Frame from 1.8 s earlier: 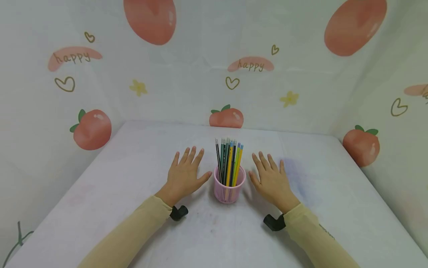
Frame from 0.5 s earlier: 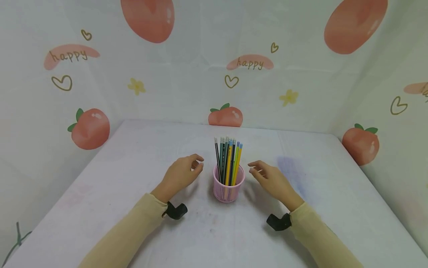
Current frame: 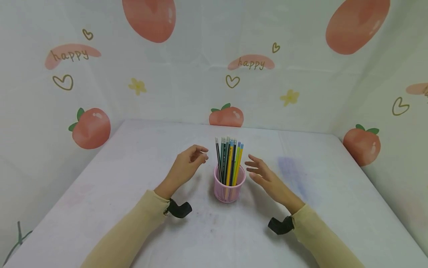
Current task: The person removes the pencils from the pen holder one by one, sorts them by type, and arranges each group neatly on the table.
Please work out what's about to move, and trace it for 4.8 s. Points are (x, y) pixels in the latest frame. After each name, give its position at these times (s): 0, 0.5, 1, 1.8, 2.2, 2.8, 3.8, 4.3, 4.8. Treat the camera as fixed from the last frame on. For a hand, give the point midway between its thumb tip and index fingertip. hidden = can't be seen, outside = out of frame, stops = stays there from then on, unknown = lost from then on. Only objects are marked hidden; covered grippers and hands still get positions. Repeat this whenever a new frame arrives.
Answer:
black striped pencil: (219, 162) (219, 162) (219, 162) (219, 162) (219, 162) (217, 160) (195, 137) (199, 163) (199, 175)
left hand: (204, 154) (211, 156) (215, 158) (217, 159) (217, 159) (214, 155) (190, 125) (197, 150) (199, 162)
right hand: (246, 165) (239, 176) (235, 182) stops

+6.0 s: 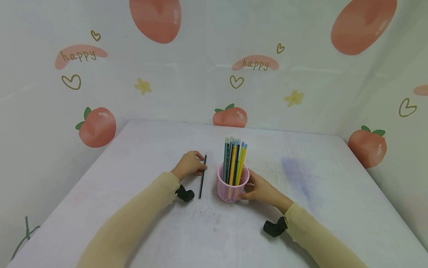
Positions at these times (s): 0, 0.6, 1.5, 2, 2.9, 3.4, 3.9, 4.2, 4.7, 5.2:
left hand: (203, 165) (203, 165) (206, 151) (218, 149) (228, 155) (234, 159) (224, 150) (225, 150) (230, 155) (241, 166)

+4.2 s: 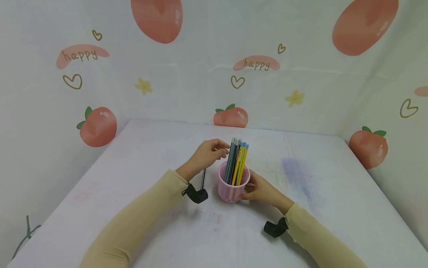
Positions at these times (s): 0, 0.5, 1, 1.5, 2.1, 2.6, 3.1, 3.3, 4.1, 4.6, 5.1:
black striped pencil: hidden hidden (235, 160) (235, 160) (235, 160) (236, 160) (232, 157) (232, 154) (217, 134) (206, 140) (201, 155)
left hand: (226, 150) (231, 155) (242, 166) (232, 152) (233, 153) (234, 157) (233, 151) (232, 147) (214, 120) (204, 123) (200, 138)

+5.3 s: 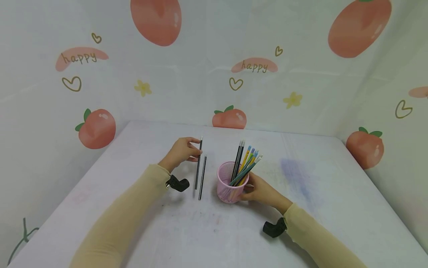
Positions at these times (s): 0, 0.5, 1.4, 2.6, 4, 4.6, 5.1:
black striped pencil: (199, 163) (196, 175) stops
left hand: (199, 147) (197, 159) (198, 164) (198, 163) (227, 150) (236, 160) (235, 161)

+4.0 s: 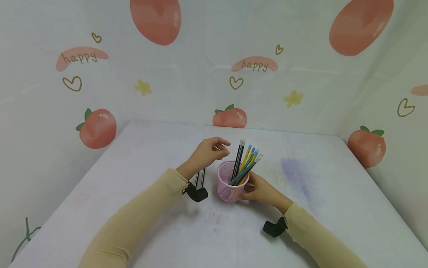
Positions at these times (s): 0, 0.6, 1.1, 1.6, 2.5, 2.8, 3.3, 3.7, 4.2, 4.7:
black striped pencil: (237, 161) (237, 161) (237, 161) (232, 157) (207, 132) (199, 139) (195, 157) (193, 168) (192, 175) (193, 176)
left hand: (228, 150) (236, 159) (236, 160) (232, 152) (204, 121) (197, 126) (194, 143) (193, 153) (193, 161) (193, 162)

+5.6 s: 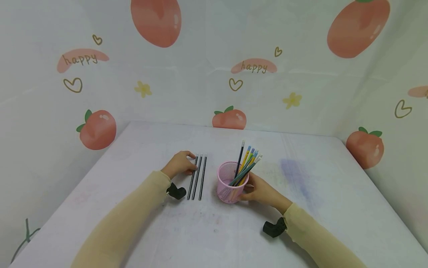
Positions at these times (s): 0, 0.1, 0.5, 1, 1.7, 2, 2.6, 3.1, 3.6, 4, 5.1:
green pencil: hidden hidden hidden hidden (246, 171) (246, 171) (246, 171) (249, 171) (249, 173) (244, 167) (208, 136)
left hand: (193, 164) (193, 164) (193, 164) (194, 149) (211, 136) (225, 145) (240, 170) (245, 176) (244, 179) (242, 171) (205, 121)

